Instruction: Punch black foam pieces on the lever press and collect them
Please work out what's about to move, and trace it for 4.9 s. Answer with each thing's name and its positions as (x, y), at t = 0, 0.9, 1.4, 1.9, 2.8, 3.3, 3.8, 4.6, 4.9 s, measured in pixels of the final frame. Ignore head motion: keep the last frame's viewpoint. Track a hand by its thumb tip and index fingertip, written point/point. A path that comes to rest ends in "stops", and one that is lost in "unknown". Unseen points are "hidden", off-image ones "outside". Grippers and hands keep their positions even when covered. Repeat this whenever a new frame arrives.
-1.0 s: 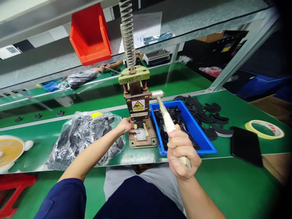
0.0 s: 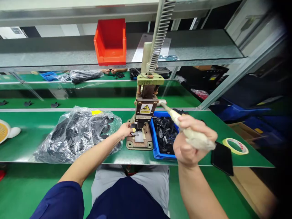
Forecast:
tape-wrapped press lever: (182, 123) (208, 101) stops
black curved foam piece with clip: (135, 131) (134, 154) (137, 156) (137, 159) (81, 102) (79, 102) stops
left hand: (136, 131)/(133, 128) (130, 149)/(134, 153) (130, 152)/(134, 152) (130, 159)/(135, 161) (81, 103)/(80, 103) unknown
right hand: (183, 144)/(191, 127) (132, 154)/(132, 159) (137, 154)/(134, 156) (137, 155)/(134, 154) unknown

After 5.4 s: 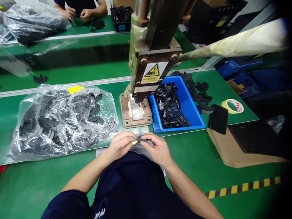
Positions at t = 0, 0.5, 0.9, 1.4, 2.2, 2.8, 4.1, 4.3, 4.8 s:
tape-wrapped press lever: (233, 46) (233, 46) (233, 46) (287, 43) (183, 104) (181, 102) (181, 105) (180, 105) (177, 104)
small black plastic clip: (142, 140) (132, 114) (132, 104) (136, 104) hidden hidden hidden hidden hidden
black curved foam piece: hidden hidden hidden hidden hidden (97, 115) (128, 107) stops
left hand: (134, 142)/(137, 142) (127, 116)/(130, 117) (127, 108)/(130, 107) (126, 109)/(133, 106) (110, 115)/(115, 111) (93, 118)/(98, 116) (134, 107)/(128, 104) (132, 108)/(127, 106) (131, 109)/(128, 106)
right hand: (141, 141)/(141, 140) (150, 136)/(148, 133) (160, 137)/(157, 136) unknown

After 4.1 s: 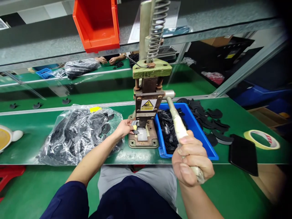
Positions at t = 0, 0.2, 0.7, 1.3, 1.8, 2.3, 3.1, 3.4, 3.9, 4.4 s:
tape-wrapped press lever: (181, 131) (180, 131) (176, 129) (181, 129) (186, 127) (186, 128) (183, 129) (183, 128) (181, 130) (178, 130)
black curved foam piece: hidden hidden hidden hidden hidden hidden (114, 126) (116, 126) (133, 128) (137, 127)
left hand: (140, 128)/(135, 125) (139, 129)/(134, 126) (138, 129)/(135, 126) (137, 128)/(133, 125) (131, 125)/(130, 125) (114, 147)/(116, 143) (111, 129)/(112, 126) (112, 130)/(113, 128) (134, 126)/(131, 123) (138, 127)/(135, 122)

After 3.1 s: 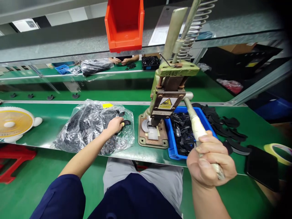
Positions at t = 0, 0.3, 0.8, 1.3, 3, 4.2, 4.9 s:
tape-wrapped press lever: (199, 131) (199, 130) (200, 130) (199, 130) (200, 131) (202, 131) (210, 128)
black curved foam piece: (125, 122) (127, 123) (145, 126) (148, 125) stops
left hand: (122, 124)/(123, 123) (122, 126)/(124, 124) (146, 124)/(144, 121) (150, 126)/(147, 121) (148, 126)/(150, 123) (149, 126)/(145, 121) (148, 125)/(145, 121)
right hand: (199, 158)/(202, 162) (199, 157)/(202, 162) (197, 157)/(201, 161) (196, 157)/(203, 162) (198, 157)/(204, 164) (201, 156)/(207, 164) (216, 151)/(225, 158)

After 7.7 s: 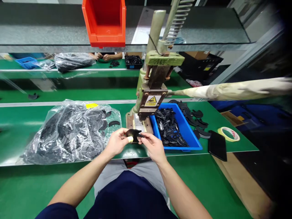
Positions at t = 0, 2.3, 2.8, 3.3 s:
black curved foam piece: (134, 136) (61, 98) stops
left hand: (134, 139)/(131, 135) (79, 94)/(77, 92) (109, 117)/(110, 114) (145, 151)/(147, 146)

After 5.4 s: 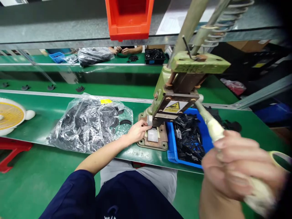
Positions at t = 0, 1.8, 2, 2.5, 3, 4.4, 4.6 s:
tape-wrapped press lever: (218, 134) hidden (205, 135) (206, 135) (208, 138) stops
black curved foam piece: (125, 122) (145, 127) stops
left hand: (144, 130)/(152, 128) (146, 128)/(144, 125) (148, 128)/(145, 123) (150, 128)/(146, 125) (120, 131)/(123, 131) (128, 141)/(130, 139) (128, 134)/(127, 133)

